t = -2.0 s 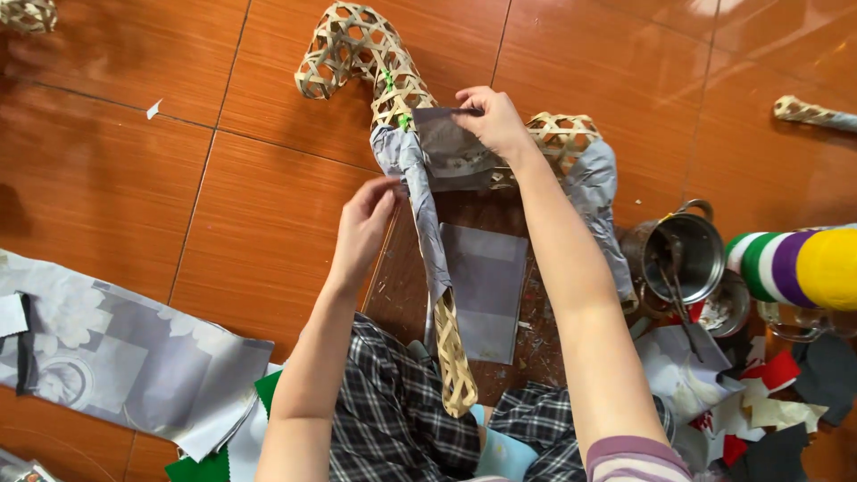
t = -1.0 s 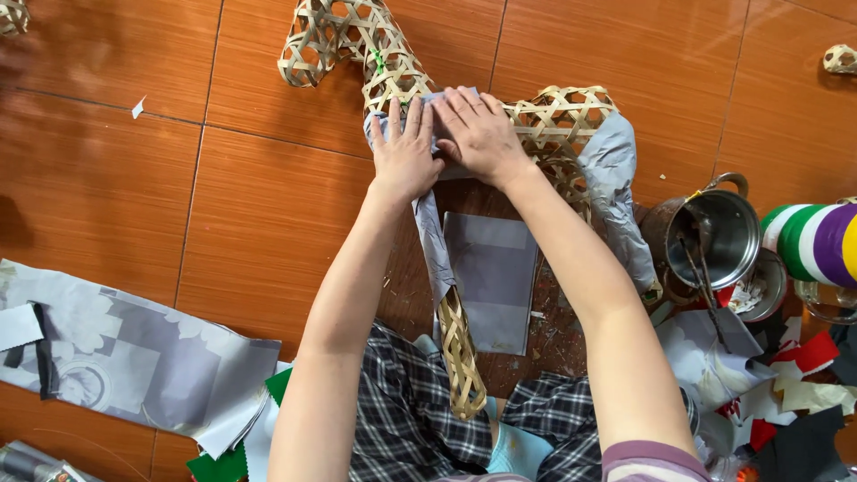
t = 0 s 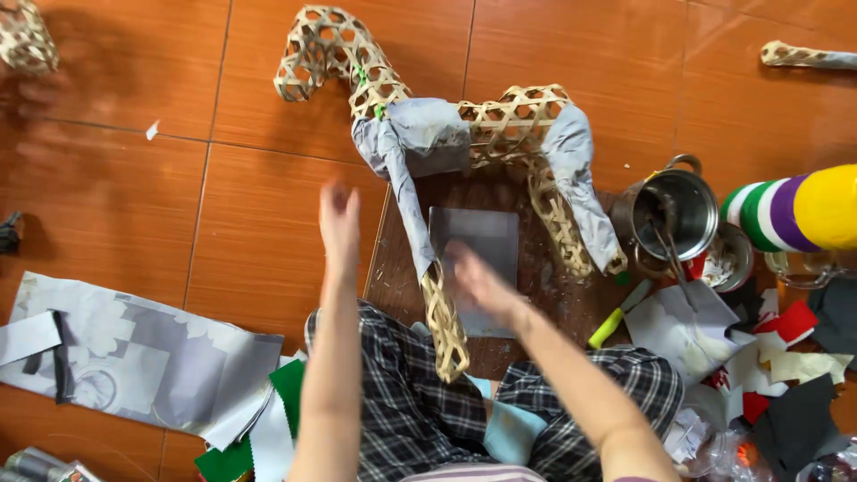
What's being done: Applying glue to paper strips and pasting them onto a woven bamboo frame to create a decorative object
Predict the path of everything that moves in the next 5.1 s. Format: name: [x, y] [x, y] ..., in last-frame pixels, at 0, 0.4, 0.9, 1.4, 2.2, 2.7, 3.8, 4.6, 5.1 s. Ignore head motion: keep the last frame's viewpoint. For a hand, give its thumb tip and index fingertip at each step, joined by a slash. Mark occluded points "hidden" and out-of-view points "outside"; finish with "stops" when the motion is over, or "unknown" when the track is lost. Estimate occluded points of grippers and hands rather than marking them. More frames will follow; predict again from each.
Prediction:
woven bamboo horse frame: [469, 134] [473, 150] [350, 113] [361, 126] [330, 116] stops
wooden glue sticks: [672, 257] [672, 257] [672, 257] [672, 257] [673, 270] [674, 280] [516, 263] [529, 324] [512, 361]
left hand: [367, 196]/[344, 179] [418, 284]/[427, 265] [503, 386]/[464, 293] [474, 300]/[435, 241] [451, 312]/[430, 287] [446, 308]/[439, 295] [453, 303]/[442, 298] [447, 295]/[448, 288] [444, 296]/[444, 292]
right hand: [457, 261]/[455, 231] [463, 225]/[441, 223] [508, 337]/[497, 304] [433, 322]/[447, 280] [665, 259]/[667, 246] [659, 323]/[656, 306] [530, 319]/[526, 285] [528, 388]/[527, 356] [530, 421]/[524, 386]

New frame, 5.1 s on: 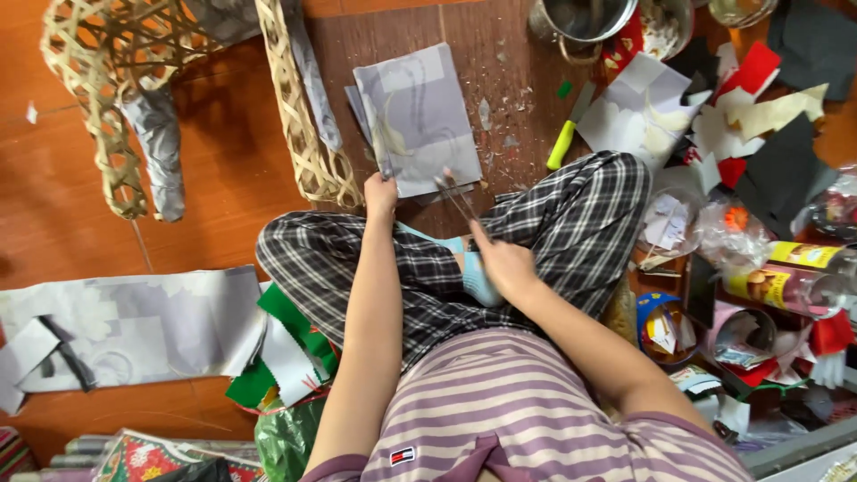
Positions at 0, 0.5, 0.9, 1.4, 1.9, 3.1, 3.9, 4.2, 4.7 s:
woven bamboo horse frame: [181, 27] [181, 27] [181, 27] [181, 27] [181, 27] [181, 27] [181, 27] [190, 20] [270, 43]
grey patterned paper sheet: [418, 119] [416, 119] [424, 119] [427, 112] [430, 114] [428, 119] [471, 49] [568, 163] [394, 109]
wooden glue sticks: [458, 199] [572, 8] [580, 38] [589, 72] [475, 115] outside [590, 27] [594, 37] [594, 37]
left hand: [392, 177]/[392, 175] [390, 175]/[386, 170] [400, 172]/[380, 164] [413, 166]/[412, 170] [414, 169]/[415, 175] [416, 167]/[419, 168] [361, 136]/[394, 138] [279, 99]/[301, 88] [329, 126]/[349, 102]
right hand: [493, 248]/[480, 220] [558, 87]/[571, 52] [578, 29]/[582, 32] [581, 130]/[584, 109] [496, 175]/[484, 137] [566, 57]/[570, 46] [526, 59]/[515, 63] [613, 197]/[584, 182] outside/[369, 10]

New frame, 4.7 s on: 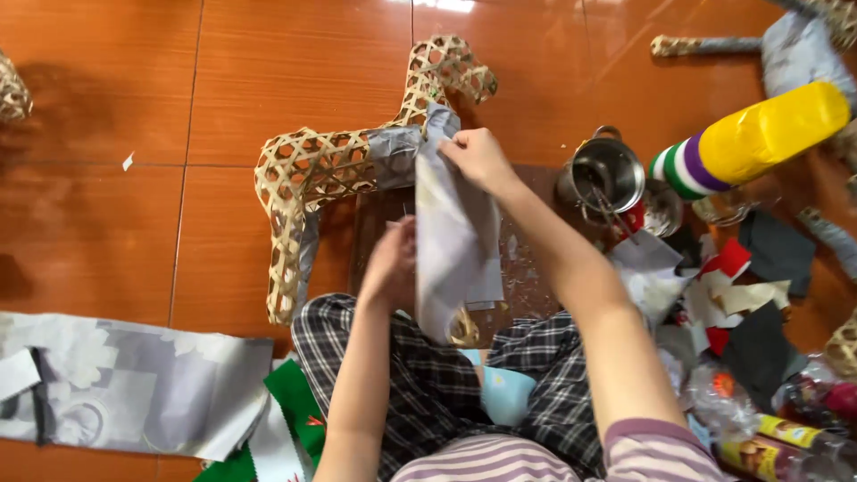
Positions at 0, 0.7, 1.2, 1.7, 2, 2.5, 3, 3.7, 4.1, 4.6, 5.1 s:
grey patterned paper sheet: [449, 228] [426, 195] [422, 197] [429, 196] [440, 203] [434, 201] [449, 191] [452, 184] [440, 163] [438, 173] [436, 165]
left hand: [406, 232]/[422, 217] [378, 211]/[376, 214] [378, 223]/[373, 230] [386, 220]/[374, 215] [452, 156]/[446, 142] [443, 171]/[431, 136] [456, 148]/[443, 129] [453, 160]/[430, 137] [439, 243]/[453, 248] [449, 210]/[427, 189] [441, 189]/[430, 186]
right hand: [444, 143]/[454, 158] [440, 121]/[455, 134] [430, 147]/[445, 125] [436, 164]/[462, 129] [436, 162]/[470, 131] [463, 243]/[437, 262] [470, 219]/[445, 216] [473, 197]/[449, 190] [406, 215]/[426, 183] [437, 249]/[431, 240] [458, 172]/[452, 164]

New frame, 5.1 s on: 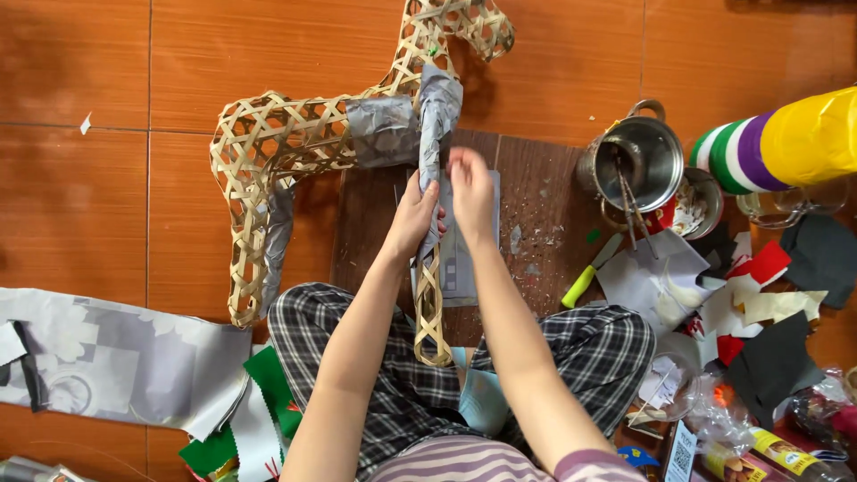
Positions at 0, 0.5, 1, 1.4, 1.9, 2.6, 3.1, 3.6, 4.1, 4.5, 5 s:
woven bamboo horse frame: [351, 134] [289, 77] [265, 84] stops
grey patterned paper sheet: [433, 147] [372, 99] [352, 106] stops
grey patterned paper sheet: [462, 254] [462, 254] [455, 221] [473, 222] [490, 242] [521, 248] [508, 206] [480, 228] [481, 221] [477, 216] [467, 217]
wooden glue sticks: [631, 208] [631, 208] [631, 208] [631, 208] [631, 208] [625, 199] [628, 218] [624, 227] [538, 232] [480, 235] [455, 319]
left hand: [435, 181]/[425, 171] [377, 123]/[349, 103] [421, 262]/[419, 253] [450, 259]/[436, 250] [459, 268]/[455, 258] [499, 271]/[503, 255] [468, 240]/[460, 240] [450, 256]/[454, 260] [452, 247]/[457, 249] [448, 256]/[450, 257] [436, 255]/[434, 252]
right hand: [455, 165]/[449, 154] [448, 243]/[457, 216] [441, 262]/[440, 236] [466, 259]/[462, 246] [517, 244]/[516, 229] [631, 237]/[630, 229] [622, 257]/[613, 244] [621, 269]/[613, 255] [539, 323]/[536, 298] [473, 263]/[478, 269] [475, 371]/[474, 345]

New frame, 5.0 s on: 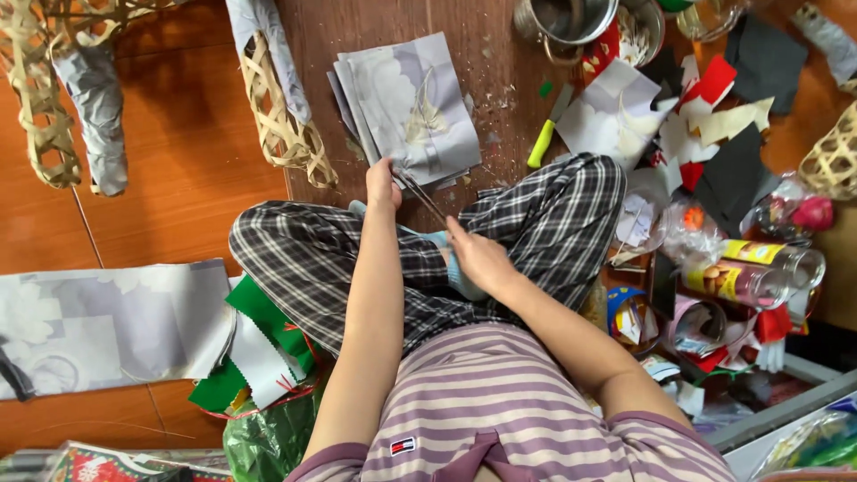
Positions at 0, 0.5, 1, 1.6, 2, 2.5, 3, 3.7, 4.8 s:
woven bamboo horse frame: [141, 11] [141, 11] [141, 11] [141, 11] [141, 11] [141, 11] [141, 11] [141, 11] outside
grey patterned paper sheet: [415, 110] [412, 108] [414, 107] [412, 110] [413, 112] [411, 104] [414, 108] [427, 116] [569, 155]
wooden glue sticks: [423, 198] [473, 181] [412, 93] [462, 61] [469, 103] [456, 128] [453, 133] [586, 24] [601, 37]
left hand: [393, 158]/[391, 158] [396, 149]/[386, 154] [400, 154]/[393, 156] [394, 155]/[384, 159] [396, 159]/[387, 163] [395, 155]/[387, 159] [396, 160]/[389, 161] [420, 157]/[422, 158] [47, 124]/[74, 130]
right hand: [455, 243]/[449, 221] [494, 226]/[496, 204] [445, 149]/[440, 117] [474, 115]/[475, 100] [492, 156]/[487, 121] [476, 170]/[468, 149] [481, 194]/[475, 161] [589, 53]/[606, 53] [614, 169]/[610, 163]

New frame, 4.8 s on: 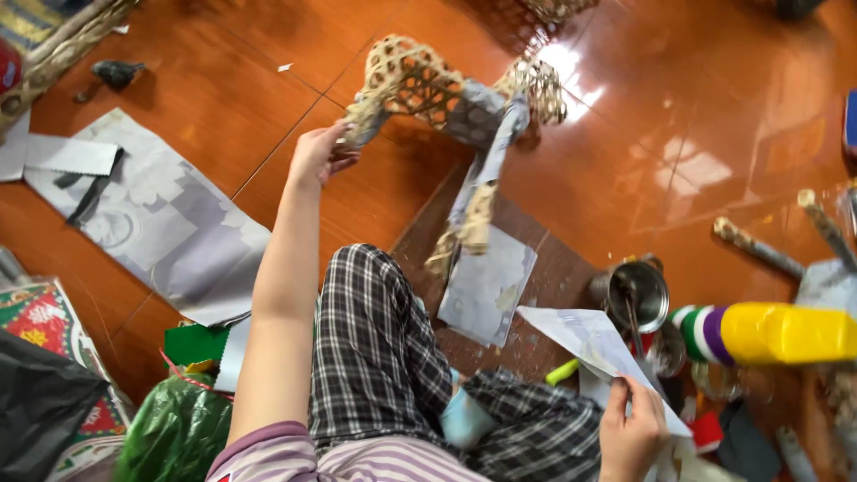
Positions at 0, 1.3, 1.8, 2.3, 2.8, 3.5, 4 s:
woven bamboo horse frame: [453, 107] [513, 187] [508, 187] [509, 190] [517, 195] [522, 199] [518, 186]
grey patterned paper sheet: [596, 351] [463, 287] [459, 278] [446, 280] [452, 251] [460, 252] [467, 262]
left hand: [349, 121]/[350, 131] [450, 226]/[455, 207] [449, 216]/[448, 186] [443, 199]/[435, 176] [472, 274]/[448, 248] [477, 265]/[429, 233] [481, 264]/[470, 255]
right hand: [621, 379]/[619, 375] [459, 209]/[467, 217] [444, 234]/[460, 213] [454, 245]/[470, 227] [451, 233]/[461, 229] [451, 325]/[484, 292] [475, 351]/[496, 300]

